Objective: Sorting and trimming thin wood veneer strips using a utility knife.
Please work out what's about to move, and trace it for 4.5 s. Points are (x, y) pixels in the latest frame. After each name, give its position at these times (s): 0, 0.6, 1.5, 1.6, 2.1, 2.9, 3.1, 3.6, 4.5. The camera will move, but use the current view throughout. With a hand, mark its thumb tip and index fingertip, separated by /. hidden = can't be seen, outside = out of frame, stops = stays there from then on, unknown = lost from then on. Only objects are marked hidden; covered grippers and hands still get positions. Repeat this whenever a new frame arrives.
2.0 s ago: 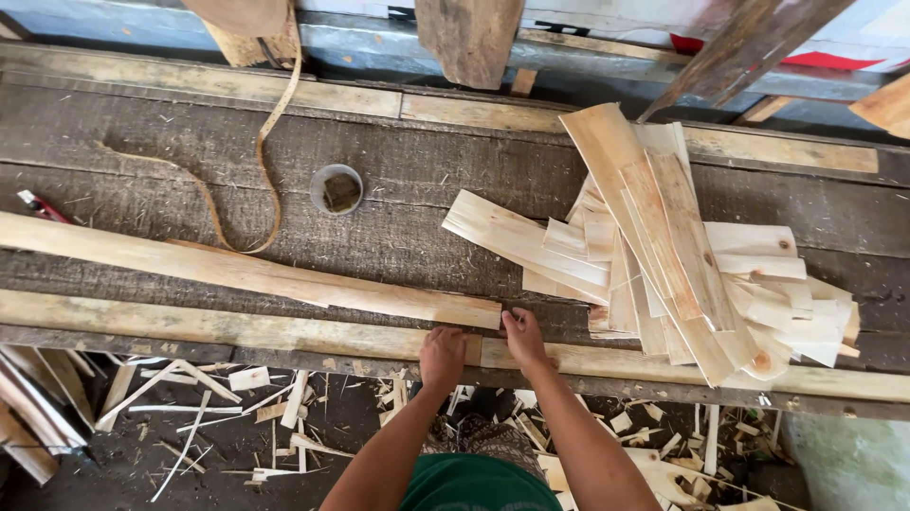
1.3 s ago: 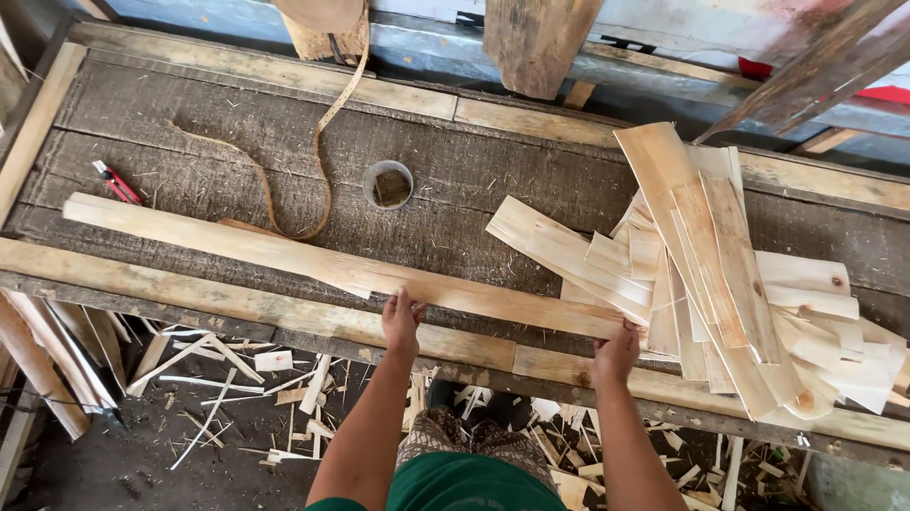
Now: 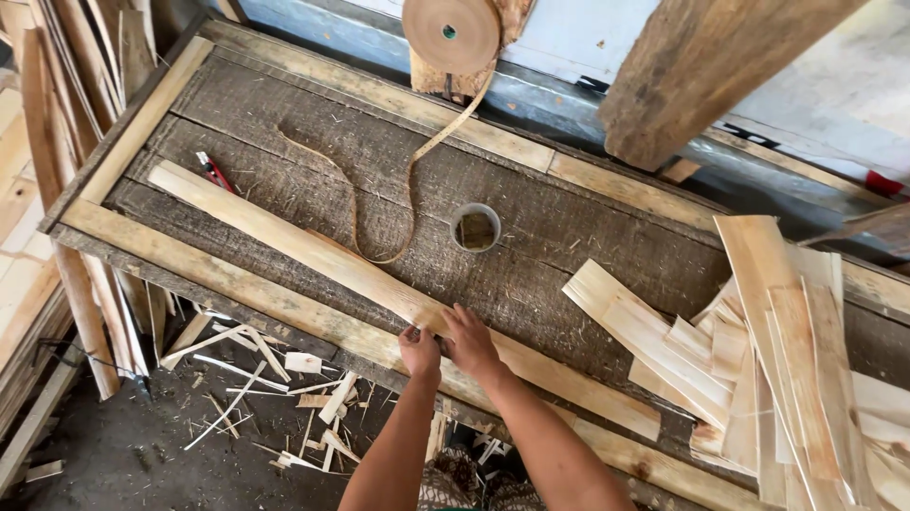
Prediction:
long narrow veneer strip: (405, 302) (407, 304) (441, 303) (449, 307) (588, 335) (768, 370) (840, 394) outside outside
left hand: (424, 324)/(411, 324) (425, 320)/(422, 323) (502, 362)/(494, 350) (502, 359)/(501, 352) (569, 360)/(558, 329) (705, 376)/(730, 341) (769, 393)/(798, 358) (821, 418)/(864, 387) (903, 495)/outside
right hand: (444, 340)/(444, 308) (430, 328)/(436, 309) (469, 351)/(480, 299) (474, 354)/(485, 301) (607, 374)/(619, 327) (774, 413)/(790, 364) (824, 429)/(828, 378) (878, 461)/(904, 417) outside

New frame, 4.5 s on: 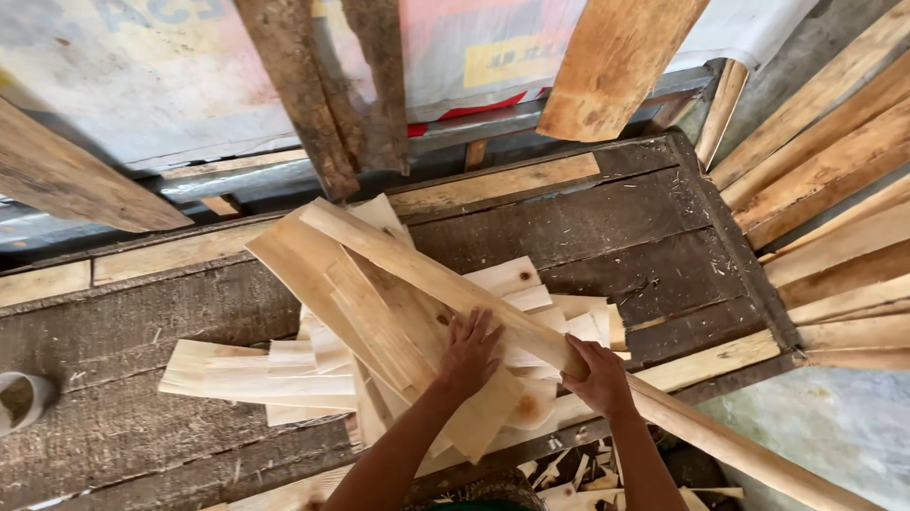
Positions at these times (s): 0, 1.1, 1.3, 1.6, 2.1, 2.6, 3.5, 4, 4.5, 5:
long narrow veneer strip: (555, 349) (626, 306) (626, 304) (581, 275) stops
wide veneer sheet: (341, 312) (341, 312) (341, 312) (341, 312) (357, 329) (358, 328) (356, 336) (358, 362) (307, 387) (204, 441)
stack of short veneer pieces: (391, 319) (391, 319) (391, 319) (391, 319) (401, 315) (386, 315) (374, 324) (371, 341) (320, 364) (218, 413)
left hand: (497, 362)/(501, 328) (541, 334)/(540, 302) (524, 332)/(520, 301) (482, 328)/(476, 304) (365, 336)/(325, 336) (382, 331)/(354, 329) (358, 336)/(358, 339) (356, 353)/(346, 351) (305, 380)/(308, 368) (198, 426)/(210, 411)
right hand: (562, 378)/(568, 335) (607, 324)/(618, 287) (612, 323)/(625, 288) (569, 305)/(586, 273) (420, 338)/(439, 299) (404, 330)/(444, 289) (381, 339)/(417, 298) (389, 350)/(417, 310) (338, 373)/(370, 328) (229, 423)/(270, 380)

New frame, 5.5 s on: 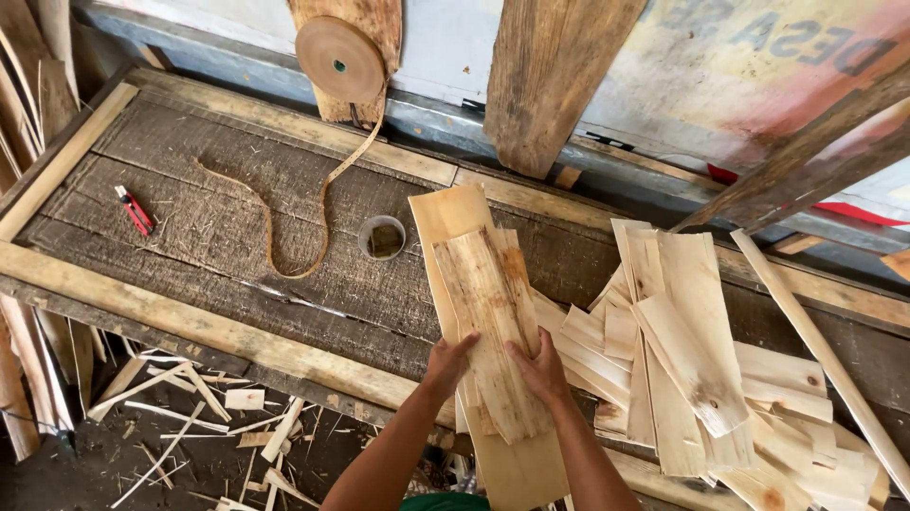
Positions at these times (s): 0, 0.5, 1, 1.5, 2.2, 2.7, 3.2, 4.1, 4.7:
wide veneer sheet: (472, 341) (456, 332) (400, 303) (282, 257) (230, 252) (280, 247) (286, 247) (293, 250) (340, 254)
stack of short veneer pieces: (493, 332) (478, 321) (420, 292) (307, 250) (260, 248) (303, 236) (307, 238) (312, 241) (361, 249)
brown paper tape strand: (318, 260) (318, 260) (318, 260) (318, 260) (347, 194) (506, 222) stops
small plastic cup with sponge: (382, 238) (382, 238) (382, 238) (382, 238) (382, 238) (382, 238) (394, 240) (390, 246) (474, 256)
left hand: (476, 335)/(469, 335) (458, 323)/(452, 323) (408, 302)/(410, 299) (287, 256)/(299, 258) (242, 256)/(257, 263) (284, 242)/(297, 251) (288, 245)/(300, 253) (294, 248)/(304, 258) (344, 254)/(354, 262)
right hand: (507, 343)/(530, 325) (494, 328)/(517, 309) (436, 300)/(462, 278) (353, 240)/(358, 241) (335, 242)/(339, 243) (477, 220)/(492, 219) (414, 243)/(428, 240) (423, 239)/(423, 244) (482, 270)/(489, 269)

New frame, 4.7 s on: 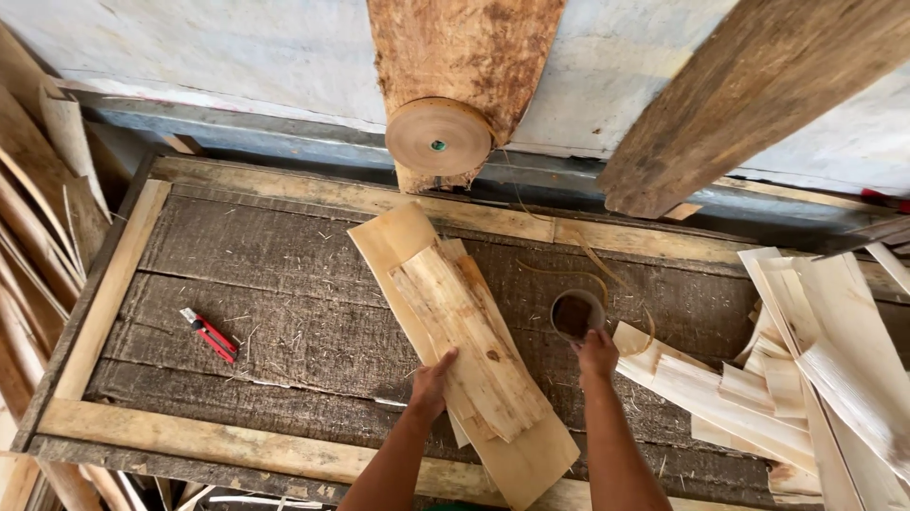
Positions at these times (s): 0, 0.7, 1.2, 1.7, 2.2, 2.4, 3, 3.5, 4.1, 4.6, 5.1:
wide veneer sheet: (452, 355) (477, 354) (475, 352) (452, 357) (401, 349) (385, 345) (339, 323) (292, 310) (289, 298) stops
stack of short veneer pieces: (469, 341) (501, 340) (498, 328) (523, 324) (513, 327) stops
red utility knife: (210, 335) (210, 335) (210, 335) (210, 335) (210, 335) (210, 335) (210, 335) (210, 335) (217, 330) (234, 342) (340, 340)
left hand: (453, 351)/(455, 351) (454, 352)/(443, 348) (462, 343)/(462, 349) (434, 356)/(436, 351) (374, 364)/(369, 354) (353, 358)/(349, 349) (319, 345)/(318, 341) (300, 349)/(307, 354) (254, 338)/(238, 349) (264, 357)/(260, 359) (331, 378)/(326, 376)
right hand: (590, 329)/(593, 323) (522, 343)/(531, 331) (471, 377)/(508, 321) (503, 358)/(518, 322) (511, 361)/(509, 341) (492, 369)/(506, 345) (457, 365)/(477, 335) (438, 383)/(460, 366) (425, 361)/(432, 345) (349, 361)/(351, 356) (347, 352)/(352, 351)

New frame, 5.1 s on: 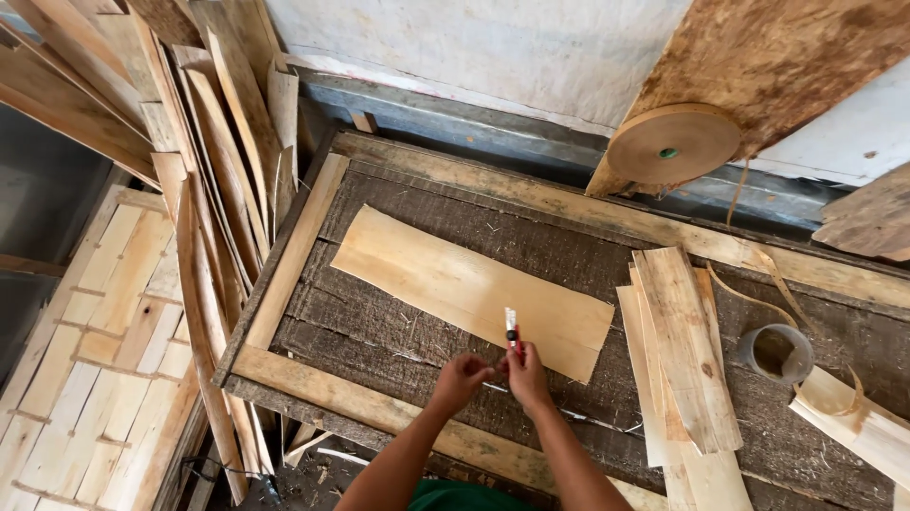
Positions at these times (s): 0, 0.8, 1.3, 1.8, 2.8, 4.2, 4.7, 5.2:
wide veneer sheet: (473, 292) (468, 286) (469, 272) (468, 274) (468, 272) (468, 273) (466, 284) (450, 271)
red utility knife: (513, 338) (490, 322) (487, 305) (428, 301) (400, 286) (457, 240) (481, 244) (490, 235)
left hand: (494, 372)/(486, 369) (398, 297)/(392, 270) (401, 297)/(395, 268) (384, 274)/(383, 248) (371, 259)/(387, 239) (370, 272)/(382, 237) (366, 265)/(347, 254) (416, 278)/(426, 282)
right hand: (508, 348)/(509, 347) (494, 338)/(499, 328) (490, 318)/(493, 311) (436, 314)/(435, 295) (413, 298)/(410, 286) (464, 253)/(467, 247) (480, 258)/(491, 260) (481, 248)/(486, 257)

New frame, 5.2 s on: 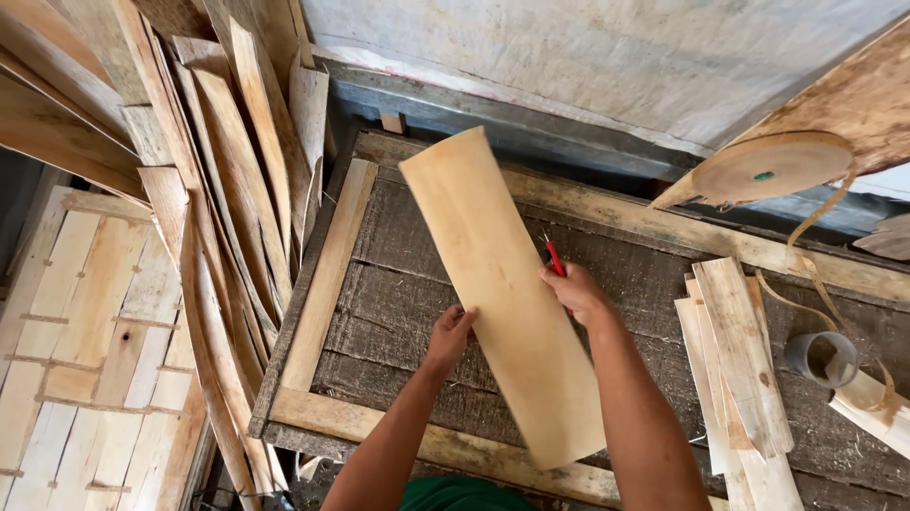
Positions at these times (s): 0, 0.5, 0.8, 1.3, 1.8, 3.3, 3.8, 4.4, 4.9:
wide veneer sheet: (505, 295) (431, 322) (431, 329) (472, 314) (460, 312) (465, 301) stops
red utility knife: (555, 260) (598, 308) (541, 335) (534, 362) (526, 366) (525, 215) (503, 187) (488, 162) (486, 162)
left hand: (473, 307)/(479, 309) (420, 287)/(428, 289) (482, 303)/(470, 319) (451, 337)/(417, 318) (437, 335)/(421, 326) (479, 227)/(480, 200) stops
right hand: (538, 271)/(542, 279) (592, 300)/(590, 303) (536, 339)/(535, 328) (519, 359)/(515, 358) (510, 367)/(506, 366) (521, 226)/(534, 204) (500, 202)/(511, 172) (484, 187)/(495, 151) (483, 189)/(494, 152)

